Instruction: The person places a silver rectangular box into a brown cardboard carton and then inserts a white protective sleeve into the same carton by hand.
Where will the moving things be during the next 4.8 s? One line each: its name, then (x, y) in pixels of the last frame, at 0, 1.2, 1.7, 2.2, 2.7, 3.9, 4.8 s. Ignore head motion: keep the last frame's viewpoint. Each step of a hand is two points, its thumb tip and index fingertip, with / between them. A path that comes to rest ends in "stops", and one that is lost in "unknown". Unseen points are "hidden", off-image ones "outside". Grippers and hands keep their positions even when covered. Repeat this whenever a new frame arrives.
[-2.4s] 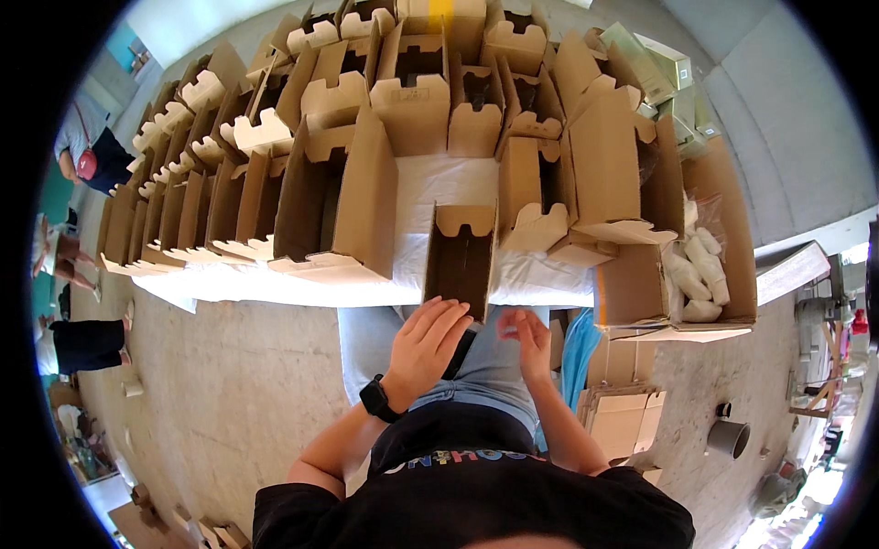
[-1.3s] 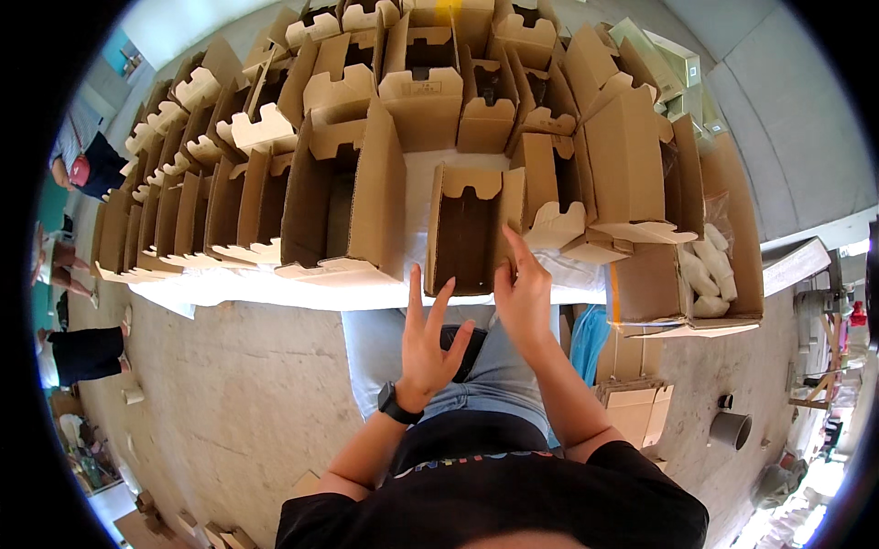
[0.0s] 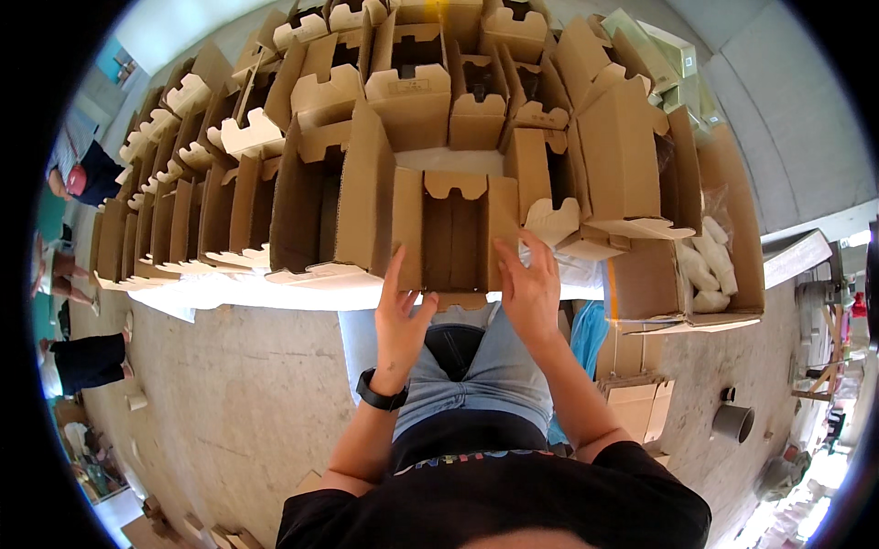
brown cardboard carton: (455, 236) (448, 235) (443, 227) (437, 233) (440, 230) (439, 232) (451, 228)
white protective sleeve: hidden hidden (712, 212) (712, 212) (712, 212) (722, 200) (489, 279)
left hand: (433, 295)/(404, 249) (442, 296)/(397, 250) (437, 291)/(390, 247) (429, 294)/(385, 251) (431, 293)/(387, 249) (433, 295)/(387, 251) (443, 297)/(395, 251)
right hand: (508, 265)/(503, 241) (468, 210)/(466, 167) (457, 218)/(461, 172) (718, 234)/(715, 212) (672, 222)/(671, 200) (717, 195)/(727, 203) (500, 300)/(508, 258)

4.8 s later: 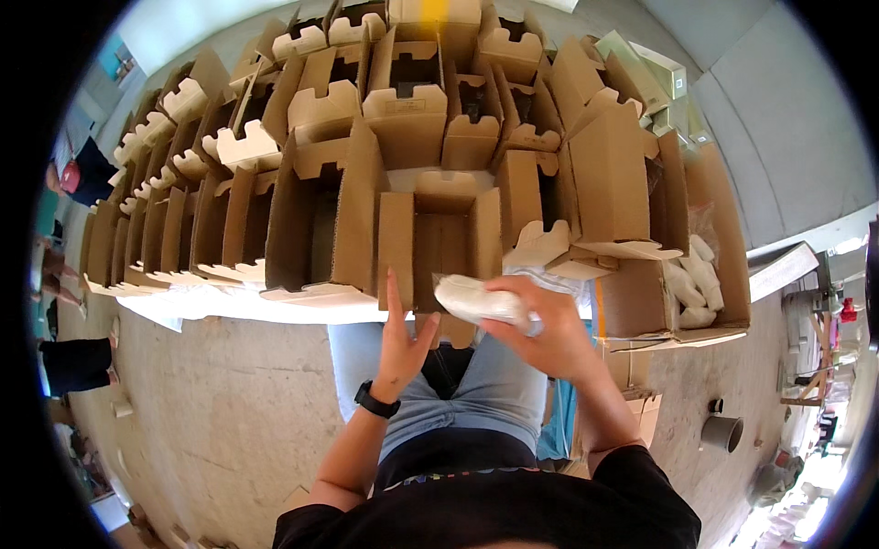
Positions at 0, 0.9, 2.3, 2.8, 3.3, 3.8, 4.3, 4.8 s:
white protective sleeve: (481, 302) (437, 269) (437, 269) hidden hidden hidden hidden hidden
left hand: (433, 317)/(386, 272) (435, 317)/(385, 271) (440, 332)/(403, 280) (447, 340)/(422, 283) (442, 331)/(424, 284) (437, 329)/(422, 283) (428, 318)/(408, 280) (427, 301)/(410, 272)
right hand: (491, 322)/(499, 281) (449, 248)/(464, 200) (455, 268)/(459, 224) (457, 269)/(458, 225) (468, 369)/(471, 359) (457, 358)/(453, 339) (454, 351)/(450, 321) (459, 355)/(455, 325)

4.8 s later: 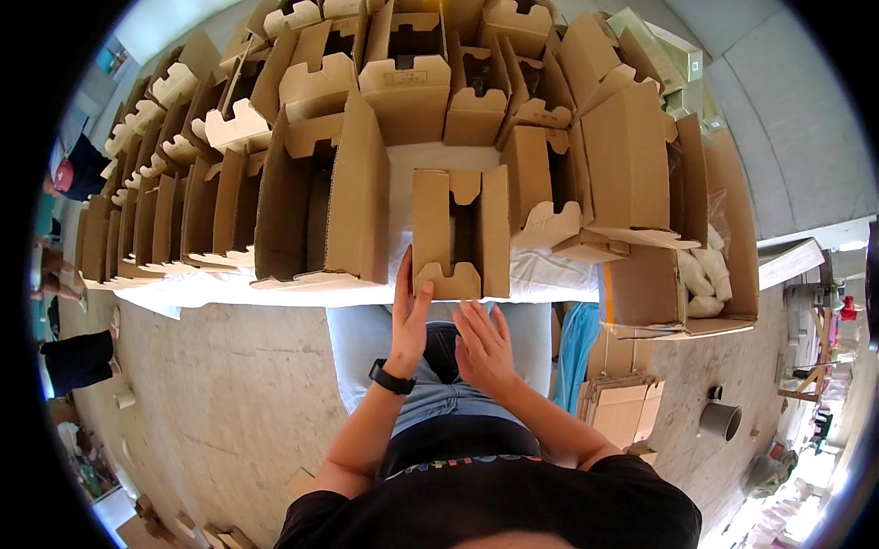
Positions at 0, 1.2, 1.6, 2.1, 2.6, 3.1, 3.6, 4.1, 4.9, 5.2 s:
brown cardboard carton: (459, 236) (448, 234) (450, 248) (375, 364) (114, 236) (181, 40) (204, 46) (197, 52) hidden hidden
brown cardboard carton: hidden (218, 109) (218, 109) (218, 109) (218, 109) (218, 109) (218, 109) (218, 109) (138, 62) (247, 85)
left hand: (430, 284)/(412, 252) (487, 302)/(415, 275) (467, 318)/(397, 283) (387, 437)/(302, 388) (123, 332)/(132, 302) (199, 35)/(159, 61) (223, 47)/(179, 61) (207, 114)/(200, 92) (115, 117)/(113, 105) (207, 245)/(190, 222)
right hand: (463, 339)/(460, 309) (473, 331)/(456, 294) (489, 326)/(476, 298) (519, 261)/(519, 242) (491, 252)/(485, 235) (502, 268)/(498, 253) (499, 268)/(496, 252) (490, 259)/(485, 244) (472, 256)/(470, 236) (472, 256)/(469, 238)

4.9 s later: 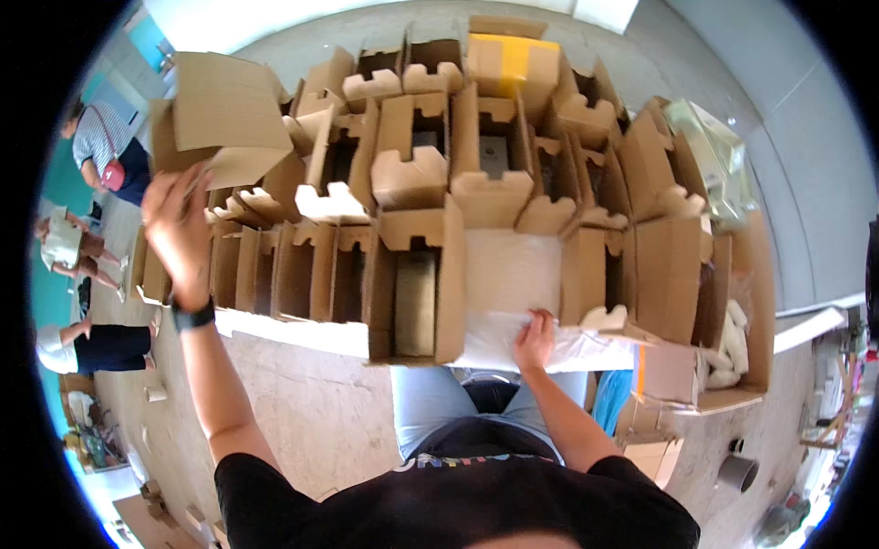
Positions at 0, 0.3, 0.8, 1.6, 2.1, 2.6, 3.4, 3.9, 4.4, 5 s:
brown cardboard carton: (224, 124) (401, 246) (515, 357) (528, 354) (528, 352) (523, 346) (512, 340) (511, 338) stops
left hand: (205, 181)/(202, 169) (370, 367)/(370, 363) (508, 418)/(520, 407) (498, 415)/(469, 379) (505, 403)/(487, 364) (503, 399)/(500, 364) (505, 400)/(471, 355) stops
right hand: (529, 329)/(530, 312) (530, 330)/(529, 316) (552, 381)/(552, 372) (539, 395)/(562, 364) (547, 387)/(567, 357) (545, 385)/(563, 355) (562, 368)/(569, 344) (544, 355)/(539, 333) (533, 314)/(534, 279) (530, 311)/(528, 276)

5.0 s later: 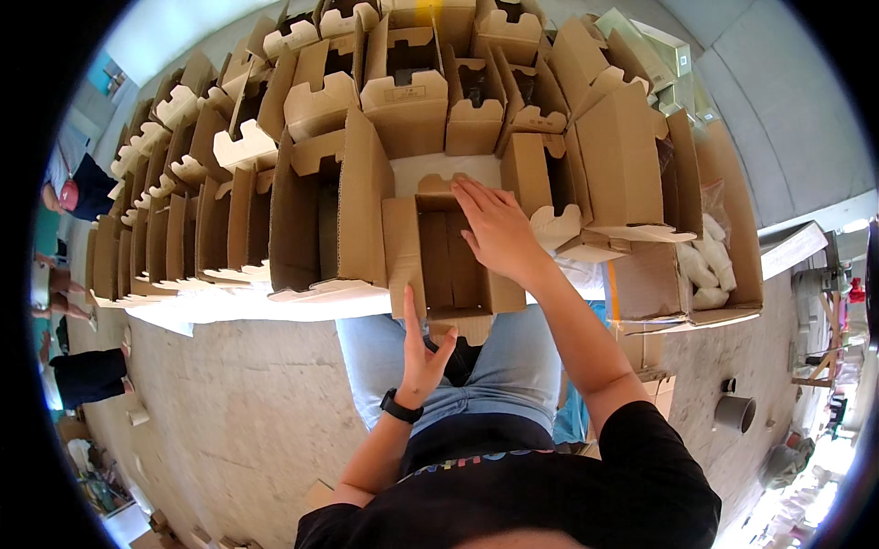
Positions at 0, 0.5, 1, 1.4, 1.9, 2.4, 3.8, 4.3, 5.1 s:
white protective sleeve: (717, 261) (717, 261) (717, 261) (717, 261) (717, 261) (708, 249) (727, 238) (771, 234) (445, 320)
right hand: (468, 228)/(459, 186) (570, 270)/(570, 251) (663, 270)/(675, 260) (663, 269)/(671, 262) (679, 268)/(678, 261) (712, 256)/(719, 246) (731, 244)/(738, 245) (779, 260)/(772, 243) (483, 339)/(466, 308)

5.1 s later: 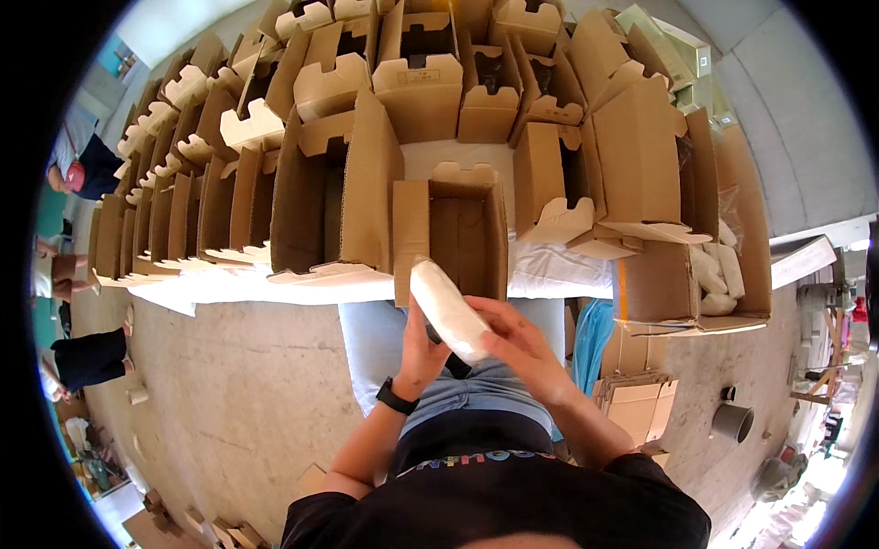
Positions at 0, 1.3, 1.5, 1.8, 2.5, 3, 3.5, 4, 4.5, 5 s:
brown cardboard carton: (452, 239) (460, 247) (463, 249) (463, 248) (462, 253) (462, 252) (463, 249) (473, 251) (473, 250) (466, 253)
white protective sleeve: (449, 310) (466, 254) stops
right hand: (487, 332)/(471, 299) (486, 276)/(496, 257) (500, 252)/(506, 236) (500, 213)/(513, 172) (481, 247)/(484, 204) (472, 257)/(483, 213) (474, 257)/(481, 211) (477, 258)/(481, 210) (481, 263)/(483, 221) (465, 379)/(451, 355)

